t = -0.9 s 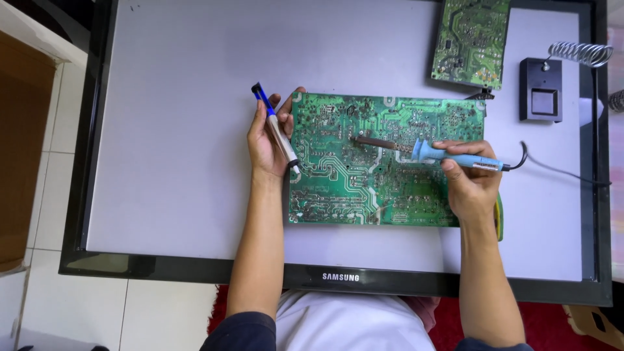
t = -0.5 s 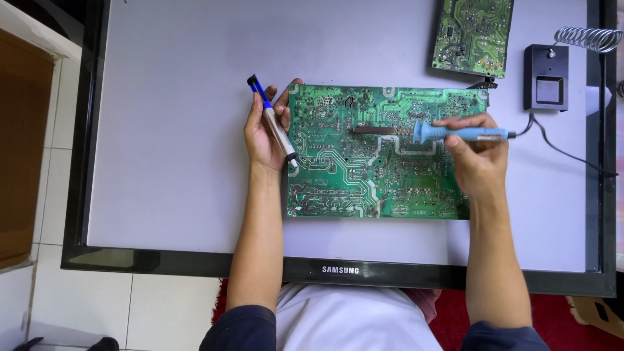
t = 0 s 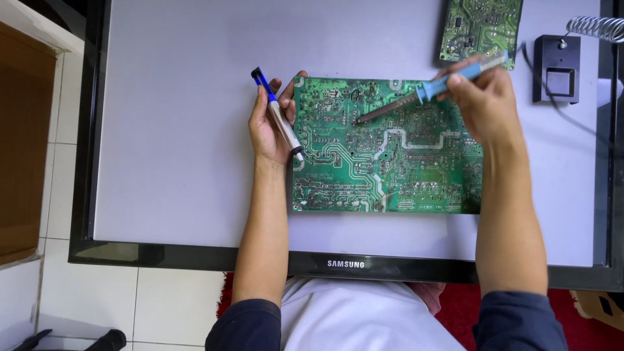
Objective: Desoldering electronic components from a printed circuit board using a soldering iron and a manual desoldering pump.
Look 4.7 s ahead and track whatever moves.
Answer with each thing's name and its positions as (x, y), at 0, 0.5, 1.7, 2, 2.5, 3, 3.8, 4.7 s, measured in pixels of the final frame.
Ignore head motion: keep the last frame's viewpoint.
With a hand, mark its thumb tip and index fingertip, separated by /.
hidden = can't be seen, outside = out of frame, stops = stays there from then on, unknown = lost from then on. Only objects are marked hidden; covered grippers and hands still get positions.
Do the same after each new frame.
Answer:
light blue soldering iron: (432, 89) (373, 45) (429, 73) (448, 96) (419, 104) (413, 105) (409, 106) (394, 99)
right hand: (450, 80)/(450, 78) (369, 19)/(377, 27) (438, 53)/(449, 49) (471, 84)/(479, 80) (429, 101)/(438, 85) (419, 102)/(429, 85) (415, 102)/(420, 94) (384, 95)/(400, 90)

